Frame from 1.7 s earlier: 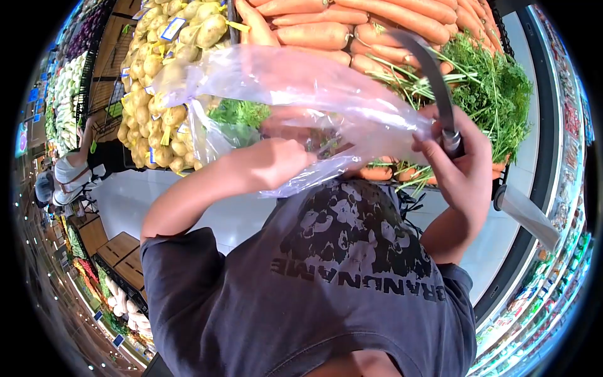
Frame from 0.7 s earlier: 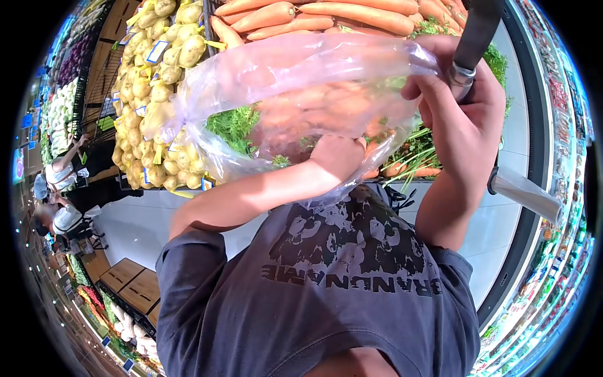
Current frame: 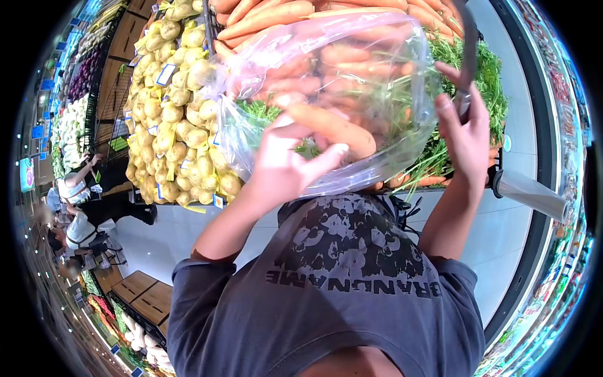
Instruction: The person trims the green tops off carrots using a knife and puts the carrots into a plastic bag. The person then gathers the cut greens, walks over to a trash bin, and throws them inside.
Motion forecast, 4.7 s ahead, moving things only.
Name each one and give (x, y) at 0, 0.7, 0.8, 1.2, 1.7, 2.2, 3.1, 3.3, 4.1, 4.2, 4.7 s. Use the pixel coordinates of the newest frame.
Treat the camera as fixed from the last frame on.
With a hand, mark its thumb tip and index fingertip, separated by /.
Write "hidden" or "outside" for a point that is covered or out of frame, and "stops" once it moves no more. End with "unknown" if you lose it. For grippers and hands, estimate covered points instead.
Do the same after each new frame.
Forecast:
curved knife: (468, 61) (449, 83) (434, 78) (382, 51) (393, 86) (361, 104) hidden hidden outside hidden outside
clear plastic bag: (325, 94) (303, 99) (303, 99) (303, 99) (303, 99) (303, 99) (303, 99) (303, 99) (303, 99) (303, 99) (317, 87)
carrot: (332, 129) (276, 60) (281, 69) (347, 70) (320, 80) (336, 110) (368, 136) (367, 134) (365, 11) outside outside
left hand: (340, 149)/(343, 125) (196, 77)/(234, 44) (218, 82)/(249, 58) (303, 116)/(280, 81) (344, 94)/(328, 62) (354, 121)/(339, 89) (363, 156)/(363, 116) (376, 161)/(372, 115) (345, 44)/outside outside (291, 43)/(287, 19)
right hand: (430, 96)/(437, 71) (376, 127)/(385, 81) (378, 117)/(383, 89) (391, 85)/(399, 83) (386, 84)/(392, 70) (386, 111)/(393, 108) (388, 104)/(392, 98) (392, 98)/(400, 94) (385, 4)/outside outside outside

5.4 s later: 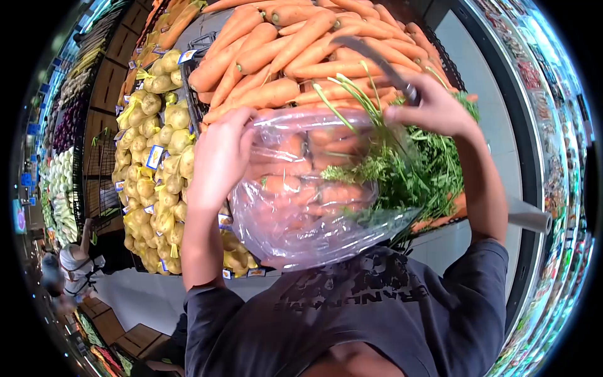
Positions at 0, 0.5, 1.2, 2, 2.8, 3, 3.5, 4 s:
curved knife: (384, 66) (351, 153) (563, 203) (454, 147) (486, 181) (488, 193) (477, 173) (519, 176)
clear plastic bag: (306, 193) (321, 248) (337, 220) (314, 217) (389, 193) (389, 194) (395, 201) (404, 246)
bunch of carrot greens: (426, 165) (426, 165) (426, 165) (449, 165) (481, 165) (476, 170) (479, 174) (439, 130)
left hand: (254, 129)/(253, 118) (249, 141)/(248, 133) (187, 118)/(195, 104) (175, 146)/(188, 123) (449, 178)/(439, 112) (447, 184)/(432, 129) (445, 222)/(457, 182) (416, 175)/(418, 144)
right hand: (382, 111)/(378, 88) (352, 175)/(365, 158) (543, 178)/(538, 172) (419, 164)/(469, 159) (459, 176)/(473, 173) (477, 187)/(477, 181) (460, 181)/(454, 167) (503, 192)/(492, 150)

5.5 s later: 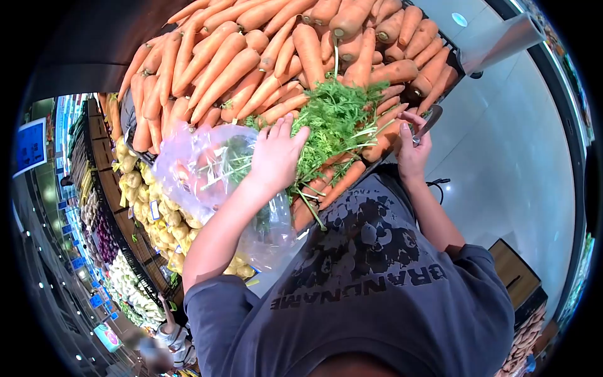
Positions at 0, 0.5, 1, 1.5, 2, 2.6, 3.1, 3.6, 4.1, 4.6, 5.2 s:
curved knife: (429, 124) (380, 137) (323, 175) (347, 157) (345, 162) (349, 103) (247, 74) (233, 61) (296, 35) (297, 23) (288, 21)
clear plastic bag: (221, 184) (217, 198) (196, 207) (194, 204) (186, 213) (212, 241) (232, 227) (238, 225) (235, 240) (228, 240) (231, 245)
bunch of carrot greens: (330, 127) (262, 106) (276, 143) (296, 158) (267, 148) (183, 167) (211, 143) (214, 143) (198, 167) (187, 178) (185, 188)
left hand: (285, 157)/(303, 126) (262, 151)/(247, 102) (258, 189)/(255, 148) (253, 180)/(260, 163) (236, 183)/(236, 156) (187, 177)/(181, 158) (229, 177)/(220, 130) (245, 171)/(228, 128) (215, 189)/(205, 145) (199, 207)/(192, 157) (192, 222)/(186, 168)
right hand: (403, 124)/(404, 115) (368, 137)/(370, 124) (348, 168)/(340, 161) (358, 159)/(356, 151) (362, 154)/(362, 152) (369, 122)/(357, 118) (238, 126)/(237, 124) (222, 119)/(228, 114) (271, 80)/(267, 74) (315, 50)/(308, 13) (303, 19)/(304, 14)

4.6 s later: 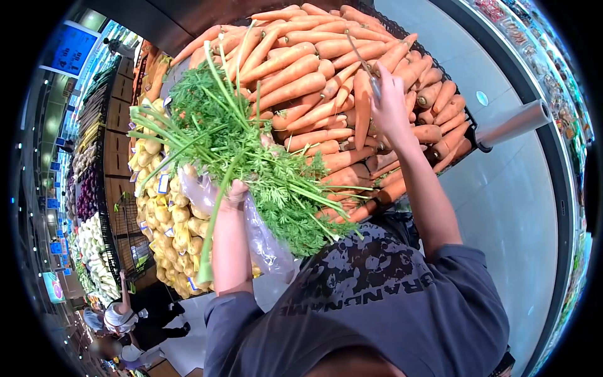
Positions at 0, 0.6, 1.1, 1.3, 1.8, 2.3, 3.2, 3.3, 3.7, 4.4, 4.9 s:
curved knife: (366, 68) (354, 63) stops
clear plastic bag: (256, 226) (260, 232) (268, 238) (265, 240) (255, 247) (239, 271) (233, 277) (236, 279) (235, 280) (225, 265) (242, 252)
bunch of carrot greens: (240, 156) (233, 163) (236, 167) (232, 168) (218, 179) (197, 209) (188, 223) (189, 223) (192, 219) (188, 205) (208, 193)
left hand: (244, 185)/(249, 139) (231, 196)/(237, 147) (234, 181)/(235, 141) (231, 182)/(231, 143) (208, 185)/(211, 152) (173, 219)/(179, 196) (168, 229)/(178, 216) (171, 227)/(180, 214) (171, 216)/(183, 212) (184, 222)/(182, 192) (222, 201)/(209, 182)
right hand: (372, 95)/(379, 63) (371, 66)/(371, 63) (374, 121)/(388, 121) (379, 118)/(388, 119) (380, 121)/(384, 122) (310, 159)/(304, 157) (295, 165)/(281, 166) (296, 166)/(281, 166) (293, 160)/(285, 157) (267, 141)/(266, 135) (261, 155)/(258, 149)

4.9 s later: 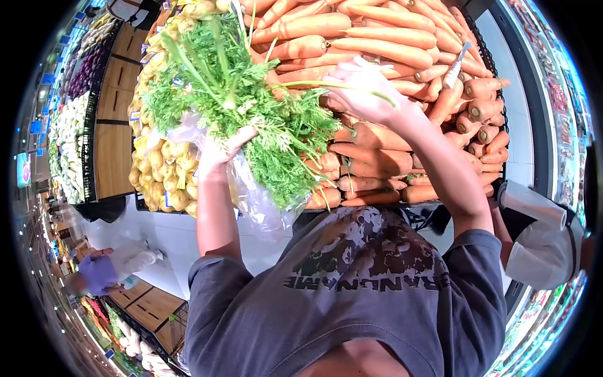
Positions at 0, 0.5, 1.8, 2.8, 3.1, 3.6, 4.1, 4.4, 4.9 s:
clear plastic bag: (256, 198) (272, 187) (318, 218) (262, 211) (253, 212) (238, 212) (258, 304) (273, 333) (238, 347)
bunch of carrot greens: (243, 108) (264, 106) (267, 98) (174, 174) (171, 199) (170, 213) (203, 236) (195, 295) (175, 322)
left hand: (259, 127)/(248, 95) (270, 128)/(261, 107) (275, 100)/(267, 67) (153, 198)/(163, 139) (151, 223)/(157, 169) (175, 238)/(185, 205) (232, 268)/(219, 218) (233, 305)/(202, 274) (190, 329)/(176, 315)
right hand: (330, 95)/(329, 86) (308, 105)/(306, 97) (459, 63)/(386, 29) (358, 188)/(361, 188) (365, 120)/(367, 119) (344, 115)/(354, 116) (255, 246)/(250, 237) (232, 290)/(220, 287) (180, 310)/(178, 309)

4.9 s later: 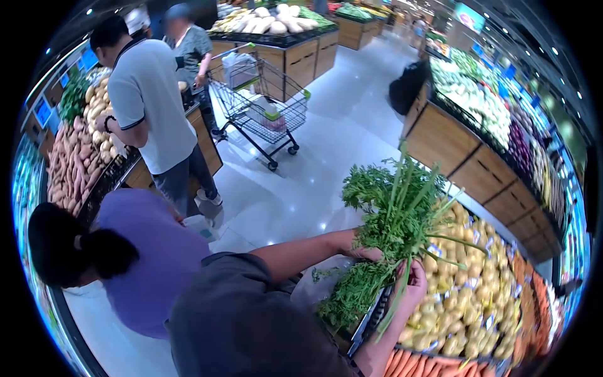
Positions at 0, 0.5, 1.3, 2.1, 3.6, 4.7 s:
clear plastic bag: (313, 287) (302, 164) (372, 91) (403, 63) (421, 57) (409, 59)
bunch of carrot greens: (386, 231) (338, 119) (383, 70) (407, 56) (437, 61) (422, 64)
left hand: (385, 268)/(400, 254) (349, 133)/(360, 124) (386, 82)/(388, 81) (407, 64)/(410, 66) (416, 45)/(418, 46) (404, 56)/(404, 58)
right hand: (401, 264)/(402, 261) (356, 138)/(360, 133) (392, 77)/(397, 76) (409, 57)/(412, 56) (429, 61)/(432, 63) (418, 62)/(421, 65)

